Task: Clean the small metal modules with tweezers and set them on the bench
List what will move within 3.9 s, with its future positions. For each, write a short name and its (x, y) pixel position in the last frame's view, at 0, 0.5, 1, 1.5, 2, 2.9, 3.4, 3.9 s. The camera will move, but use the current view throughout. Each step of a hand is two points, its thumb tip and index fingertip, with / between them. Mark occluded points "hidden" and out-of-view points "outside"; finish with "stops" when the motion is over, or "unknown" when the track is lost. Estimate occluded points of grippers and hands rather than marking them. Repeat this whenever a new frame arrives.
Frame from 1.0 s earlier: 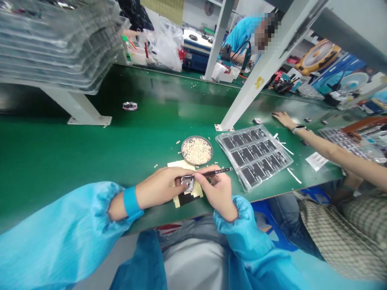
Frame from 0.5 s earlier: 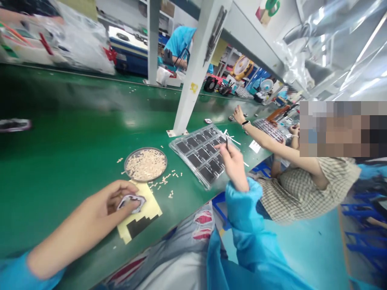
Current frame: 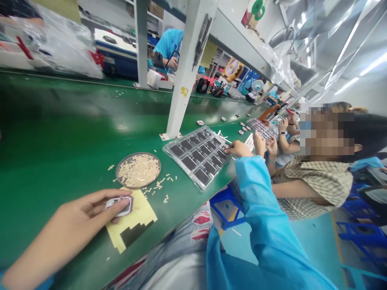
black tweezers: (230, 146) (189, 177) (158, 190) (156, 187) (155, 188) (151, 191) (152, 192) (152, 200)
small purple-rimmed metal module: (119, 205) (107, 215) (112, 210) (117, 206) (112, 208) (115, 211) (113, 213) (113, 216)
small circuit board: hidden (179, 185) (133, 202) (133, 201) (131, 202) (134, 204) (134, 206) (133, 207)
left hand: (132, 199)/(125, 194) (124, 190)/(137, 192) (125, 213)/(137, 187) (133, 208)/(140, 188) (134, 207)/(139, 190) (133, 205)/(132, 198) (131, 210)/(133, 206) (129, 211)/(131, 207)
right hand: (228, 146)/(232, 145) (184, 179)/(184, 174) (137, 202)/(144, 208) (137, 200)/(146, 207) (133, 203)/(139, 193) (129, 207)/(138, 203) (128, 208)/(140, 206) (139, 207)/(137, 203)

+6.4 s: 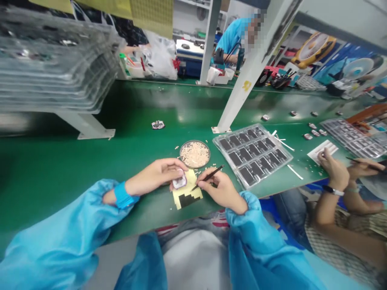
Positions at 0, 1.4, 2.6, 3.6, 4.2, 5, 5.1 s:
black tweezers: (207, 177) (210, 183) (222, 178) (269, 122) (208, 179) (206, 173) (206, 173)
small purple-rimmed metal module: (179, 180) (184, 187) (186, 189) (185, 184) (189, 178) stops
small circuit board: hidden hidden hidden (260, 126) (189, 180) stops
left hand: (187, 174)/(188, 173) (185, 187)/(190, 183) (186, 190)/(189, 185) (189, 177)/(185, 181) (186, 180)/(192, 169) (189, 183)/(192, 170) (189, 184)/(192, 170)
right hand: (198, 184)/(199, 181) (200, 187)/(200, 185) (219, 183)/(217, 185) (258, 129)/(262, 125) (194, 184)/(197, 189) (194, 179)/(198, 185) (194, 179)/(197, 185)

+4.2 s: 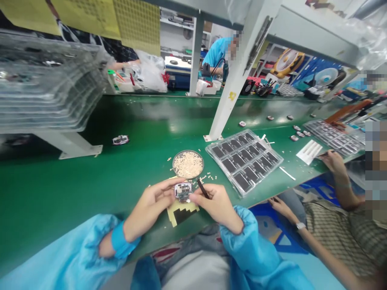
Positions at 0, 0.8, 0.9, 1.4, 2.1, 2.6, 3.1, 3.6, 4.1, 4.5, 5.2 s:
black tweezers: (203, 189) (201, 184) (201, 183) (193, 185) (196, 184) (196, 192) (195, 183) (215, 175) (225, 184) (226, 191) (221, 184)
small purple-rimmed metal module: (183, 191) (184, 189) (184, 190) (183, 191) (182, 191) (179, 191) (184, 192) (185, 189) (170, 158) (199, 125) (174, 132)
small purple-rimmed metal module: (242, 123) (242, 123) (242, 123) (242, 123) (242, 123) (242, 123) (242, 123) (242, 123) (242, 123) (242, 123) (210, 148)
small circuit board: (184, 193) (185, 191) (185, 191) (183, 192) (182, 193) (179, 192) (184, 192) (185, 189) (174, 157) hidden hidden
left hand: (180, 193)/(186, 180) (184, 196)/(187, 182) (183, 196)/(187, 181) (184, 195)/(189, 184) (182, 195)/(186, 188) (180, 194)/(184, 183) (184, 197)/(187, 182) (184, 196)/(186, 182) (177, 162)/(172, 152) (202, 128)/(198, 122) (218, 128)/(214, 122)
right hand: (189, 197)/(192, 201) (189, 191)/(193, 197) (189, 191)/(193, 196) (180, 195)/(185, 190) (178, 195)/(186, 195) (185, 193)/(182, 189) (187, 187)/(187, 188) (208, 174)/(207, 179) (221, 185)/(225, 196) (224, 188)/(224, 200) (215, 189)/(214, 187)

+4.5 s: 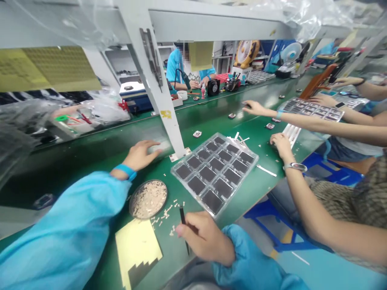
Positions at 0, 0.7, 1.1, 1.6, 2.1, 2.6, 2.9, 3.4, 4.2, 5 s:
black tweezers: (184, 228) (181, 219) (172, 229) (166, 234) (159, 240) (161, 243) (158, 247) (160, 252) (167, 251) (161, 253)
small purple-rimmed metal module: (162, 147) (123, 166) (87, 184) stops
small purple-rimmed metal module: (197, 134) (161, 172) (109, 229) (131, 264) (133, 258) (134, 256) (134, 256) (133, 257) (127, 264) (131, 250)
left hand: (162, 152)/(159, 145) (181, 145)/(178, 138) (119, 221)/(131, 208) (140, 251)/(152, 240) (139, 248)/(150, 238) (139, 248)/(151, 237) (140, 247)/(151, 236) (134, 252)/(150, 236) (134, 252)/(147, 237) (135, 243)/(144, 230)
right hand: (177, 229)/(184, 240) (173, 229)/(171, 226) (162, 238)/(164, 237) (157, 245)/(161, 242) (151, 245)/(149, 248) (152, 248)/(144, 251) (152, 249)/(141, 254) (154, 257)/(142, 263) (158, 250)/(151, 257) (149, 260)/(142, 260)

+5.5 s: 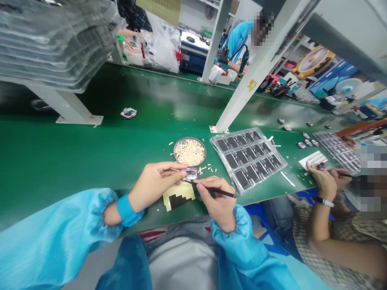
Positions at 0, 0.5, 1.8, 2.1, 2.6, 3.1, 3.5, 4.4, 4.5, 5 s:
black tweezers: (213, 189) (278, 177) hidden hidden hidden (235, 125) (225, 143) (206, 186) (204, 183) (200, 177)
small purple-rimmed metal module: (190, 174) (180, 163) (168, 168) (165, 165) (161, 160) (169, 163) (174, 174) (178, 174) (179, 175) (183, 174)
small circuit board: hidden hidden hidden hidden hidden hidden hidden (183, 184) (183, 179) (181, 175)
left hand: (190, 173)/(189, 167) (181, 160)/(180, 154) (173, 163)/(179, 160) (169, 158)/(177, 156) (164, 152)/(174, 152) (171, 156)/(177, 155) (181, 168)/(182, 168) (180, 177)/(185, 166) (180, 180)/(187, 166) (182, 186)/(187, 166)
right hand: (199, 186)/(202, 186) (272, 174)/(260, 181) unknown

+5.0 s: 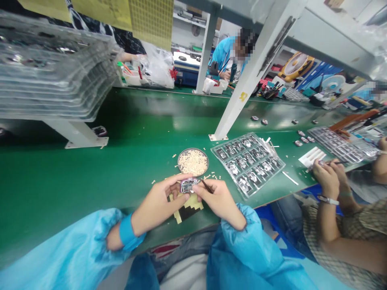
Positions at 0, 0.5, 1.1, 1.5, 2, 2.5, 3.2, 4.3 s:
left hand: (190, 197)/(192, 177) (192, 191)/(195, 177) (194, 194)/(195, 178) (193, 195)/(195, 178) (193, 193)/(197, 179) (190, 190)/(196, 181) (189, 188)/(191, 180) (187, 188)/(193, 182)
right hand: (192, 187)/(196, 198) (194, 186)/(199, 199) (193, 192)/(197, 180) (192, 194)/(197, 181) (192, 190)/(197, 182) (187, 192)/(194, 186) (188, 188)/(193, 185) (190, 191)/(190, 187)

